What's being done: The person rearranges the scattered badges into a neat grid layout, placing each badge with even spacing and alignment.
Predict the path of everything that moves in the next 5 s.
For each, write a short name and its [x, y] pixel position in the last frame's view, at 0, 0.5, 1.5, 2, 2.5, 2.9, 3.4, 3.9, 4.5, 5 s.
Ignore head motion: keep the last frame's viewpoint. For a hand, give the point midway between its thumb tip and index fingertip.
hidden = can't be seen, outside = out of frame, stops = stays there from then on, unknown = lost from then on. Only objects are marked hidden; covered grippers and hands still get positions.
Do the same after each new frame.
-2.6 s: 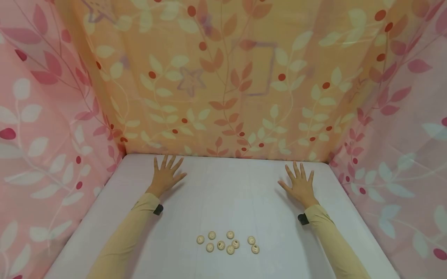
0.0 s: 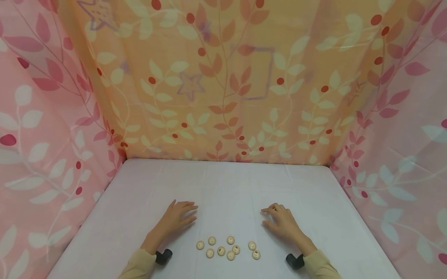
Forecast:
round cream badge: [252, 245] [252, 245] [252, 245] [252, 243] [253, 231] [254, 221] [256, 211] [260, 201] [262, 193] [261, 192]
left hand: [194, 214] [200, 231] [202, 243] [202, 245] stops
right hand: [262, 219] [253, 230] [249, 248] [249, 246] [250, 234] [252, 223] [255, 212] [259, 203] [261, 195] [260, 192]

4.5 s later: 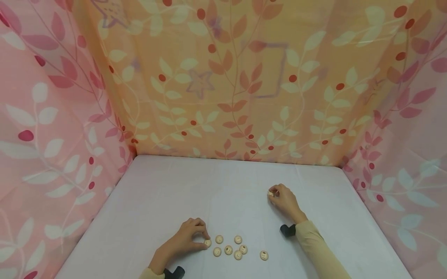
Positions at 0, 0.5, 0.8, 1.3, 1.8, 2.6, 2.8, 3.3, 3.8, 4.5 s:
right hand: [269, 195] [268, 192] [268, 192] [268, 192] [270, 198] [266, 209] [265, 213] [262, 224] [263, 236] [262, 255]

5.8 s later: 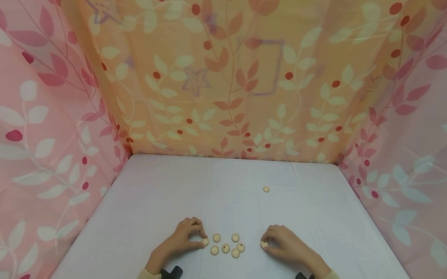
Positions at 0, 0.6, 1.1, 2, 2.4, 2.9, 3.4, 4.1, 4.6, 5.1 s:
round cream badge with dark mark: [264, 243] [267, 231] [268, 220] [276, 205] [279, 199] [282, 193] stops
right hand: [262, 247] [265, 234] [267, 223] [275, 206] [278, 200] [282, 194] [284, 191] [283, 191] stops

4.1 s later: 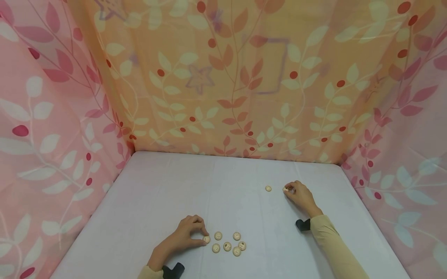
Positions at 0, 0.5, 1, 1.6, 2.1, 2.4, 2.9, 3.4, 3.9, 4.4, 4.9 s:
right hand: [285, 191] [284, 191] [285, 194] [279, 199] [274, 203] [270, 207] [263, 214] [254, 222] [247, 233] [243, 244] [245, 246]

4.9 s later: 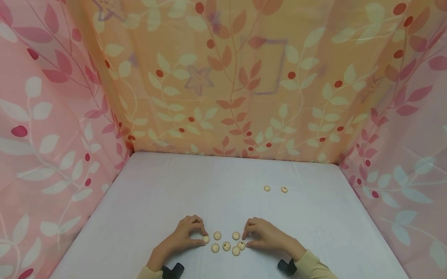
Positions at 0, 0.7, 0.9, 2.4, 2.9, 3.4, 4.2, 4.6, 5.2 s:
round cream badge with dark mark: [242, 245] [242, 245] [242, 245] [249, 238] [255, 232] [262, 224] [273, 214] [279, 209] [286, 202]
right hand: [244, 246] [242, 247] [241, 249] [248, 241] [255, 235] [262, 228] [274, 217] [280, 212] [287, 204]

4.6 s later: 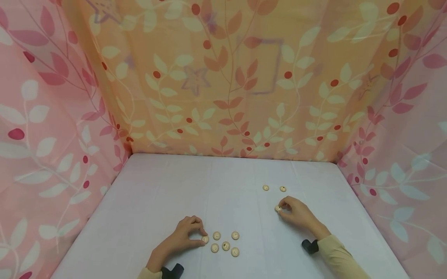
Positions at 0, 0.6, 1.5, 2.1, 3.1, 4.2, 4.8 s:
round cream badge with dark mark: [278, 208] [284, 201] [294, 193] [298, 189] stops
right hand: [279, 211] [286, 203] [295, 195] [299, 191] [299, 190] [290, 199] [282, 203]

